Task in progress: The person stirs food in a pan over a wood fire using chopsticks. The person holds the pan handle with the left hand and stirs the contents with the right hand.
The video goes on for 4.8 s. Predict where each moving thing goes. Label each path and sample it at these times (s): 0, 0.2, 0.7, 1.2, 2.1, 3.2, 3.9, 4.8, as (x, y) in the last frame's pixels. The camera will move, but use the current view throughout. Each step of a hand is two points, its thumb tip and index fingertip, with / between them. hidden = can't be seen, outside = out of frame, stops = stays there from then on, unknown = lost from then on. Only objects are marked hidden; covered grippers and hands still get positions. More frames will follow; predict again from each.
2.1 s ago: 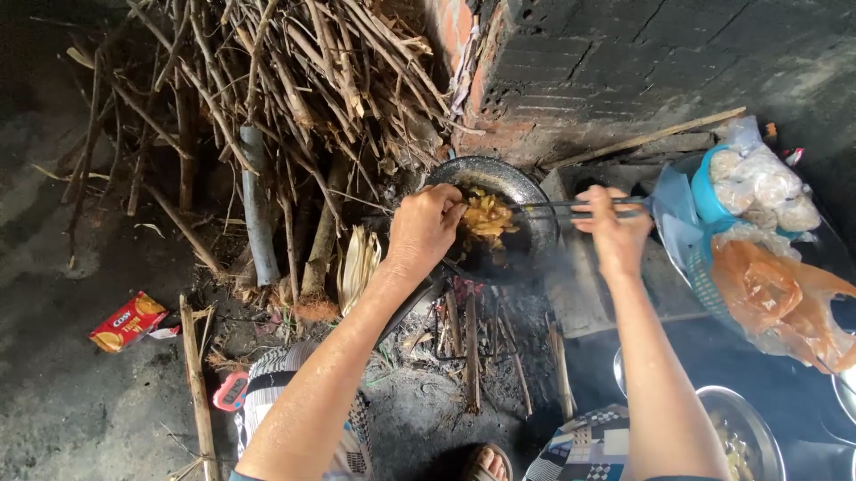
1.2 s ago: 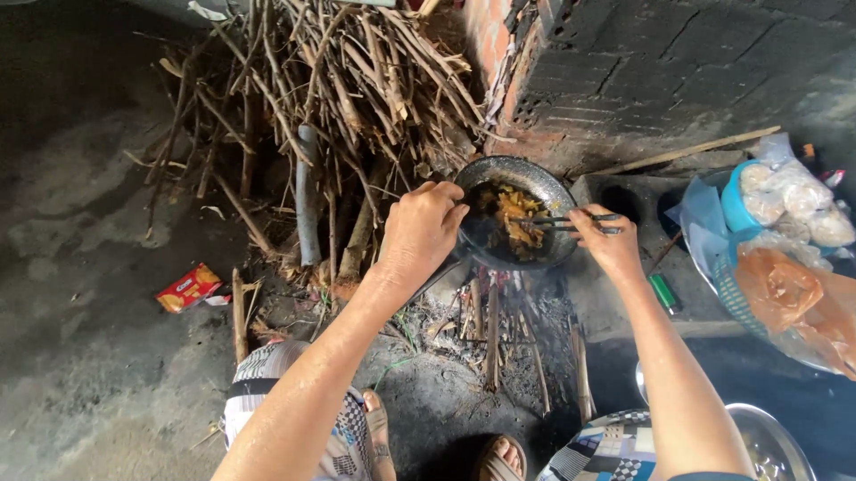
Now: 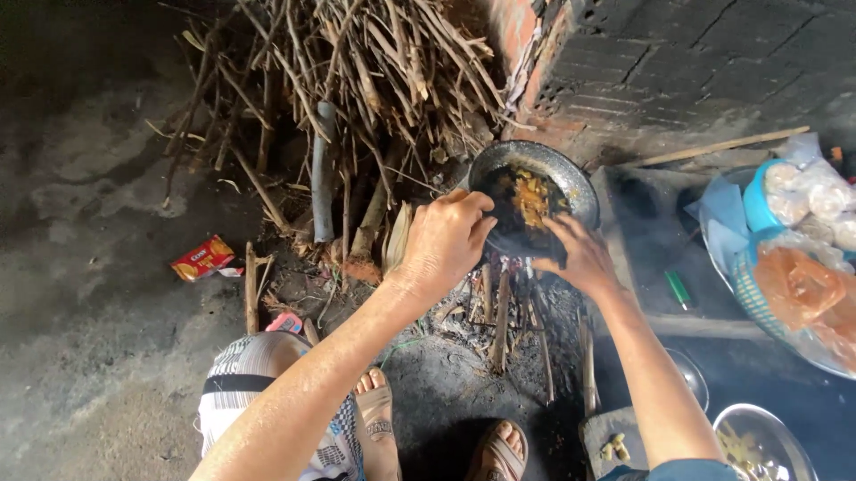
short brown firewood stick: (502, 321) (502, 321) (502, 321) (502, 333) (502, 355) (501, 350) hidden (499, 343)
left hand: (491, 222)/(491, 211) (504, 224)/(503, 211) (522, 212)/(522, 199) (523, 215)/(524, 203) (536, 229)/(533, 212) stops
right hand: (529, 264)/(541, 219) (560, 276)/(566, 216) (515, 321)/(533, 343) (488, 308)/(496, 316) (496, 314)/(499, 325) (500, 305)/(496, 323) (478, 318)/(481, 337) (498, 327)/(497, 330)

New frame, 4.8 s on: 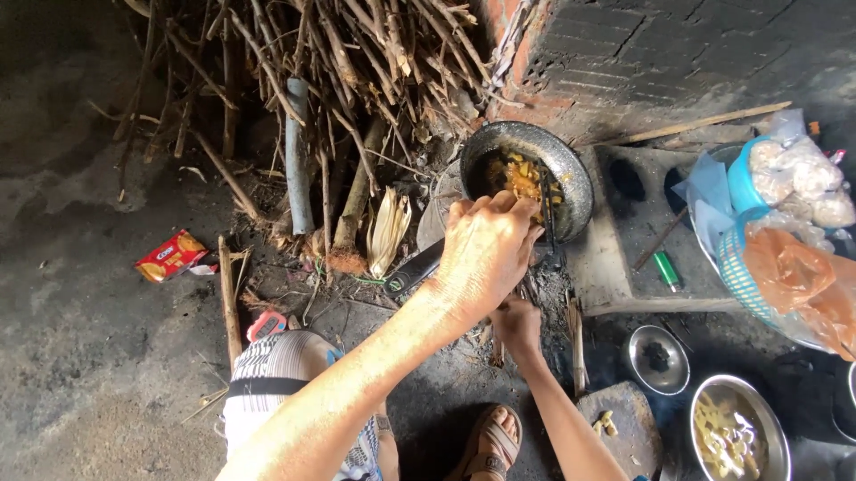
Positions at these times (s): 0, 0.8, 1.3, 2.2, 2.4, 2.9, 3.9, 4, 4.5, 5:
pair of black chopsticks: (550, 222) (550, 222) (550, 222) (550, 222) (551, 203) (575, 194) (587, 159) (582, 159) (588, 164) (630, 184)
short brown firewood stick: (498, 341) (502, 305) stops
left hand: (534, 231)/(534, 213) (514, 216)/(513, 204) (488, 189)/(482, 172) (502, 169)/(501, 150) (501, 168)/(503, 153) (501, 174)/(492, 181) (491, 162)/(488, 155) stops
right hand: (489, 315)/(489, 317) (594, 362)/(596, 363) (549, 279)/(565, 285) (565, 243)/(550, 206) (567, 234)/(547, 215) (583, 204)/(583, 197) (569, 173)/(573, 166) (563, 164)/(564, 163) (581, 167)/(581, 168) (628, 174)/(625, 182)

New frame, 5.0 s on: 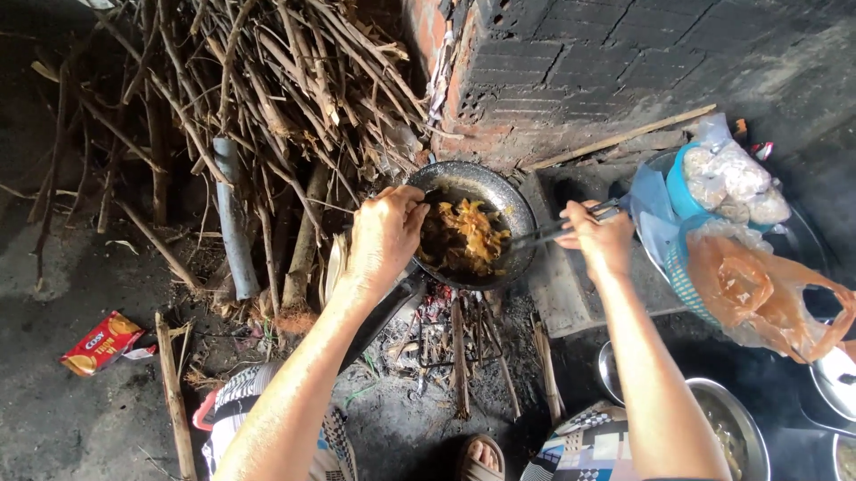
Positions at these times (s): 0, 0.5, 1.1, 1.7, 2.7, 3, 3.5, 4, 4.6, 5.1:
pair of black chopsticks: (562, 228) (502, 233) (508, 243) (523, 225) (537, 231) (501, 238) (534, 228) (549, 223) (533, 211) (502, 203)
right hand: (568, 204)/(566, 211) (502, 217)/(501, 221) (497, 233)/(494, 228) (519, 217)/(514, 215) (521, 219)/(517, 220) (495, 241)/(490, 234) (517, 222)/(511, 219) (549, 206)/(546, 210) (522, 201)/(517, 205) (508, 194)/(508, 196)

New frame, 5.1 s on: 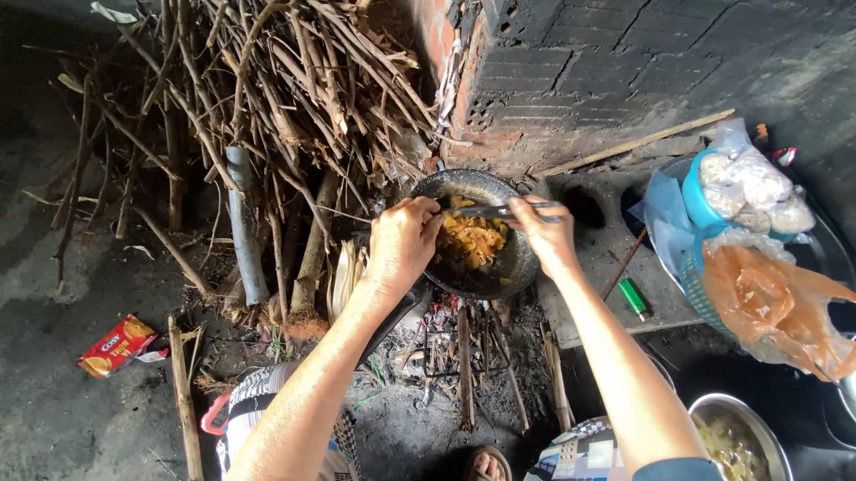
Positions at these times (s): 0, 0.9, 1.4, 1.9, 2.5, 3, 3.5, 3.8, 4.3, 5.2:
pair of black chopsticks: (502, 212) (515, 228) (526, 223) (545, 220) (518, 228) (522, 222) (518, 228) (547, 220) (511, 204) (515, 230)
right hand: (513, 201)/(514, 203) (515, 215)/(511, 219) (530, 213)/(527, 213) (547, 209)/(544, 211) (526, 218)/(521, 219) (537, 203)/(528, 206) (505, 215)/(500, 217) (554, 205)/(546, 207) (524, 202)/(517, 201) (517, 219)/(513, 220)

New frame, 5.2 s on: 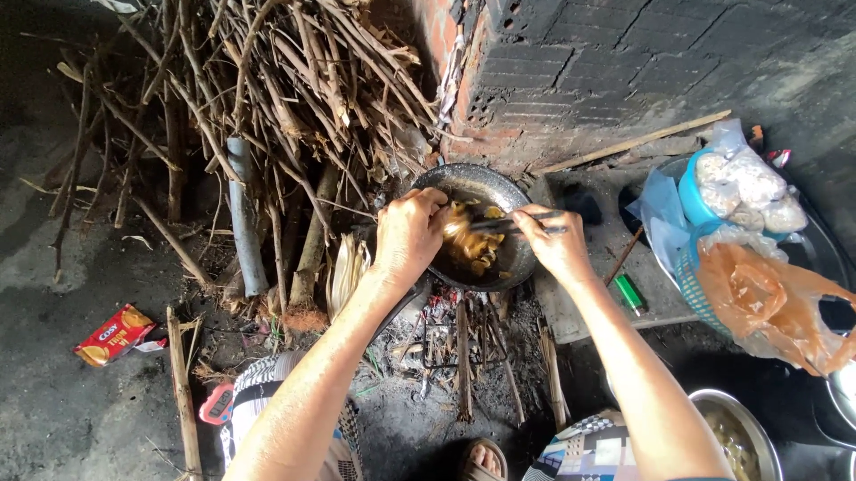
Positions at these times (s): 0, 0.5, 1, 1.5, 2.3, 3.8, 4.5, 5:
pair of black chopsticks: (515, 224) (552, 219) (528, 219) (520, 238) (517, 215) (548, 221) (556, 212) (536, 221)
golden fried food pieces: (471, 239) (470, 237) (475, 235) (470, 232) (470, 236) (477, 231) (471, 225) (467, 222)
left hand: (447, 211)/(445, 204) (447, 210)/(443, 203) (447, 212)/(442, 204) (442, 214)/(438, 206) (429, 218)/(426, 212) (437, 219)/(433, 212) stops
right hand: (517, 213)/(513, 214) (555, 205)/(549, 209) (538, 204)/(534, 205) (504, 232)/(499, 231) (520, 203)/(517, 203) (556, 211)/(550, 212) (564, 193)/(556, 196) (551, 198)/(543, 205)

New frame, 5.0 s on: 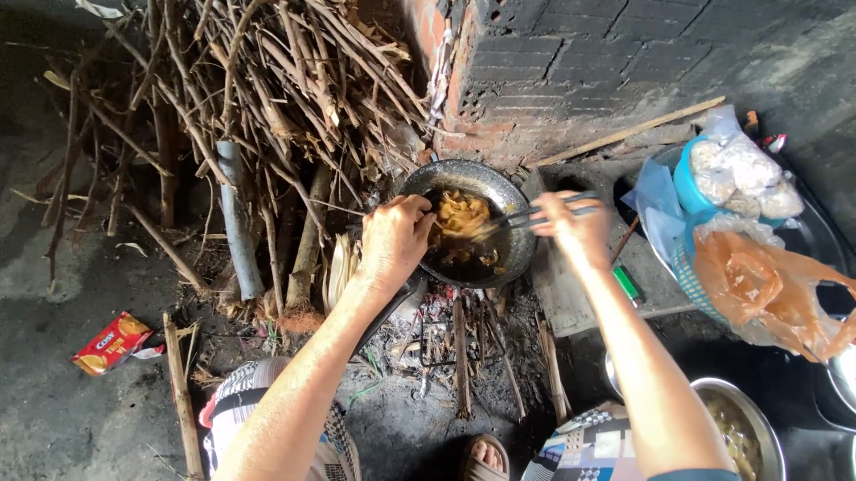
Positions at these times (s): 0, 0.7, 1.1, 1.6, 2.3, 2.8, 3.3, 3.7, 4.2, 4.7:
pair of black chopsticks: (532, 216) (511, 203) (483, 226) (510, 224) (525, 228) (519, 228) (553, 218) (530, 211) (526, 197) (545, 212)
right hand: (547, 194)/(539, 200) (505, 197)/(502, 199) (482, 223)/(477, 225) (501, 215)/(497, 217) (510, 222)/(504, 222) (517, 219)/(514, 222) (545, 209)/(540, 218) (517, 202)/(517, 211) (538, 183)/(531, 185) (558, 187)/(550, 195)

